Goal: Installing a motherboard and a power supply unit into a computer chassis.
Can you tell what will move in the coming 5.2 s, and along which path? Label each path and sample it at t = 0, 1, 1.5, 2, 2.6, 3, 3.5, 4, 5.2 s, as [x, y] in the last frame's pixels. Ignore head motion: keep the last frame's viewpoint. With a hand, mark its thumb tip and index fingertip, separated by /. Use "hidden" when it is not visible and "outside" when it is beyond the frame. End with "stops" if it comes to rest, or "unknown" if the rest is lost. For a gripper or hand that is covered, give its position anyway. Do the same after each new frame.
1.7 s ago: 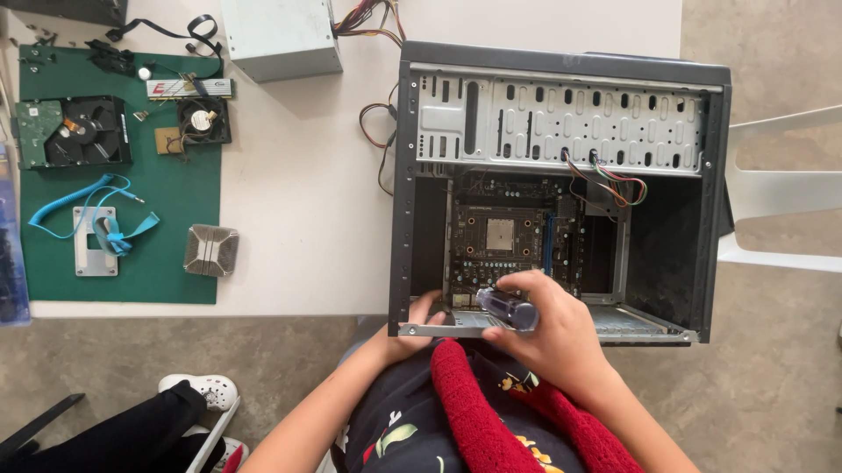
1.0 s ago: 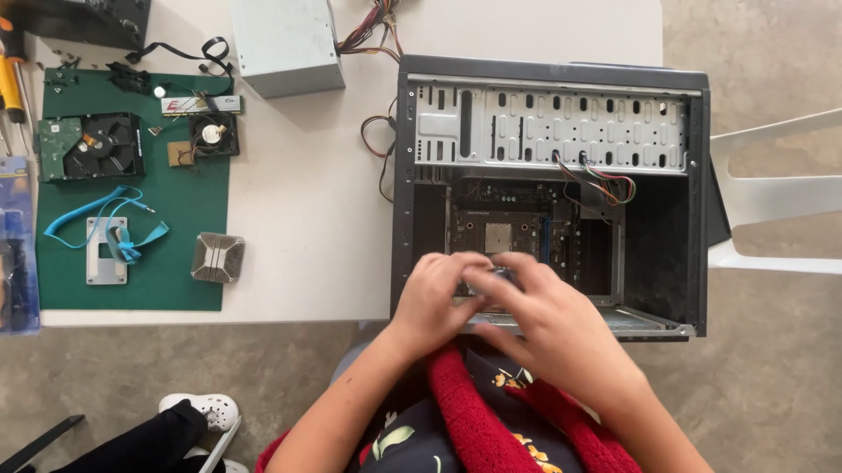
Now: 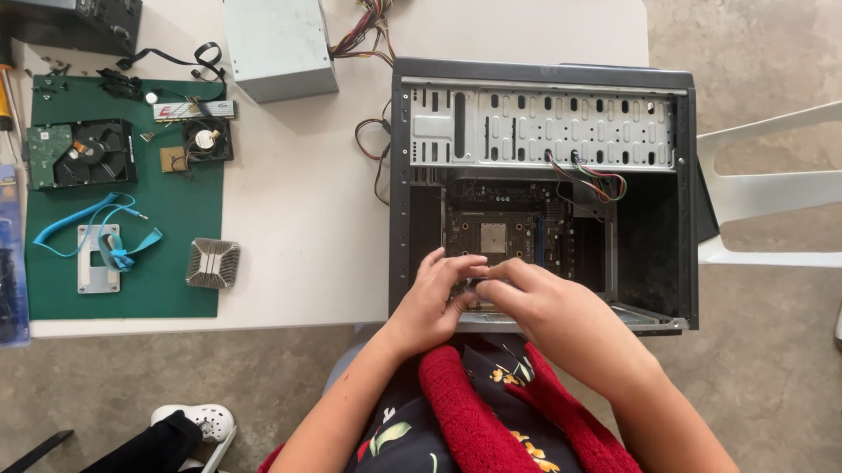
long screwdriver with clear dark handle: [478, 284] [482, 286] [478, 293] [472, 296] [475, 298] [579, 296] [721, 292] outside [730, 265]
open black computer case: [543, 197] [543, 197] [543, 197] [543, 197] [543, 197] [543, 197] [546, 192] [541, 198] [524, 194]
left hand: [477, 293]/[485, 258] [485, 307]/[490, 264] [488, 308]/[492, 272] [484, 302]/[485, 274] [490, 310]/[491, 283] [471, 332]/[472, 272] [459, 322]/[442, 307] [430, 322]/[426, 330] [480, 222]/[436, 214]
right hand: [492, 309]/[487, 297] [500, 322]/[487, 289] [495, 325]/[474, 296] [479, 323]/[475, 292] [496, 332]/[485, 297] [494, 326]/[487, 295] [812, 313]/outside [812, 362]/[808, 335] [668, 258]/[691, 257]

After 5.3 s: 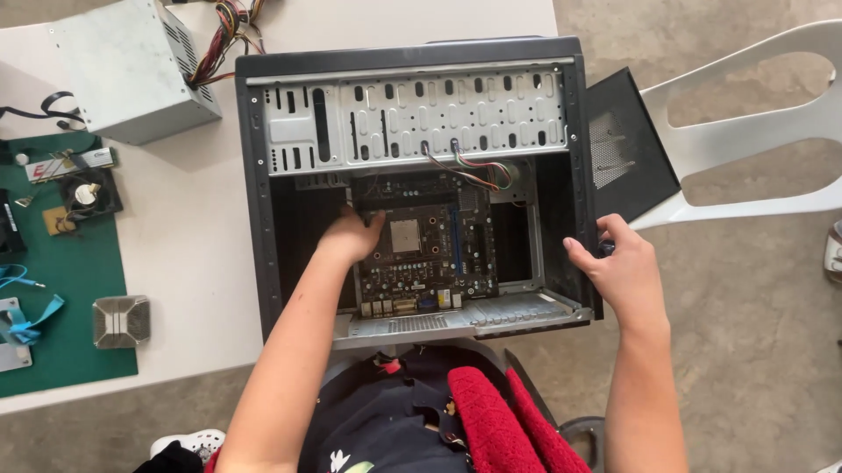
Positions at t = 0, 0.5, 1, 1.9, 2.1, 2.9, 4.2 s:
long screwdriver with clear dark handle: [606, 248] [608, 260] [607, 258] [436, 274] [172, 301] [94, 309] [94, 309]
grey power supply unit with cables: [138, 71] [138, 71] [138, 71] [138, 71] [138, 71] [138, 71] [153, 140]
left hand: [393, 215]/[346, 215] [375, 201]/[341, 206] [391, 207]/[356, 205] [310, 320]/[422, 308] [204, 305]/[212, 283] [179, 205]/[129, 173] [206, 201]/[180, 173]
right hand: [566, 242]/[592, 235] [574, 238]/[593, 233] [574, 237]/[595, 231] [435, 432]/[434, 389] [274, 424]/[209, 469] [239, 324]/[230, 292] [241, 304]/[234, 282]

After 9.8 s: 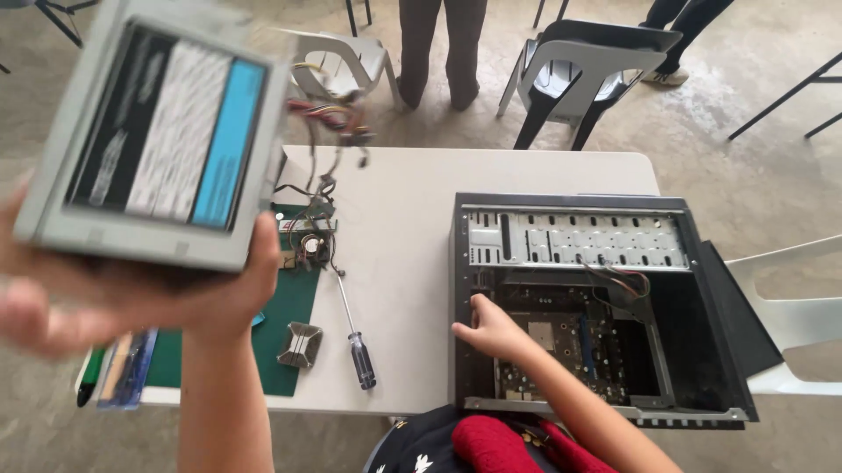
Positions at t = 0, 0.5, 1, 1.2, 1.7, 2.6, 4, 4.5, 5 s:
grey power supply unit with cables: hidden hidden [547, 275] [539, 313] [539, 334] [525, 333] [486, 351] stops
right hand: [458, 324]/[470, 308] [652, 143]/[573, 120] [668, 173]/[651, 169] [645, 185]/[618, 185] [623, 301]/[645, 288] [551, 308]/[529, 319] [487, 324]/[492, 344] [488, 329]/[489, 297] [495, 324]/[494, 302]

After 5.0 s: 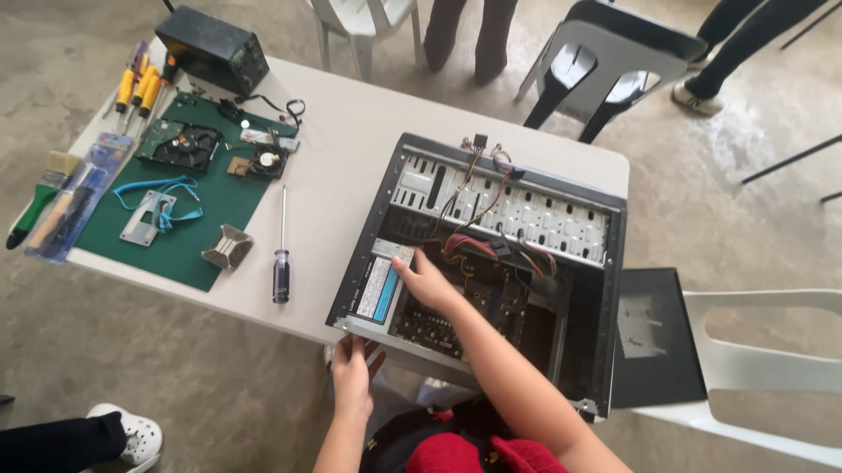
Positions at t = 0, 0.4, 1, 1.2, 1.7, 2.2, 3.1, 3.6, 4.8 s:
grey power supply unit with cables: [384, 284] [387, 281] [414, 253] [413, 253] [417, 258] [416, 261] [416, 260] [409, 258] [412, 274]
open black computer case: [487, 271] [491, 273] [521, 249] [519, 249] [525, 252] [525, 253] [514, 259] stops
left hand: [354, 335]/[360, 333] [357, 330]/[372, 337] [368, 309]/[380, 303] [394, 314]/[388, 309] [405, 317]/[391, 315] [408, 321]/[392, 323] [354, 311]/[339, 302] [395, 244]/[396, 220] [445, 232]/[427, 233]
right hand: [392, 256]/[409, 244] [399, 252]/[412, 243] [431, 223]/[439, 223] [431, 223]/[437, 226] [436, 222]/[435, 231] [432, 226]/[438, 239] [431, 225]/[439, 225] [423, 336]/[414, 339] [387, 316]/[409, 317]

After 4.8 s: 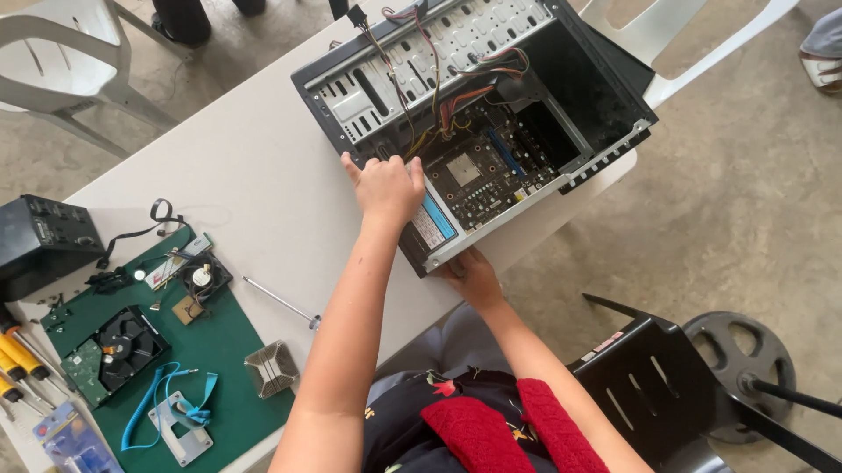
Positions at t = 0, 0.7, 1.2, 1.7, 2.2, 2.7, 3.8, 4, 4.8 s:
long screwdriver with clear dark handle: [305, 317] [305, 317] [305, 317] [301, 325] [320, 317] [318, 307] [324, 297] [344, 328] [431, 326]
small screw: hidden hidden hidden hidden hidden hidden hidden [231, 311] [321, 316]
left hand: [417, 160]/[401, 176] [419, 159]/[389, 140] [288, 315]/[277, 300] [232, 381]/[226, 374] [97, 381]/[94, 372] [72, 320]/[63, 317] [169, 320]/[164, 318] [209, 319]/[205, 316] [315, 321]/[313, 316]
right hand: [438, 266]/[452, 249] [445, 300]/[448, 272] [441, 306]/[446, 282] [332, 359]/[333, 326] [342, 349]/[347, 327] [342, 336]/[342, 324] [349, 323]/[352, 302] [377, 351]/[366, 325] [469, 357]/[453, 323]

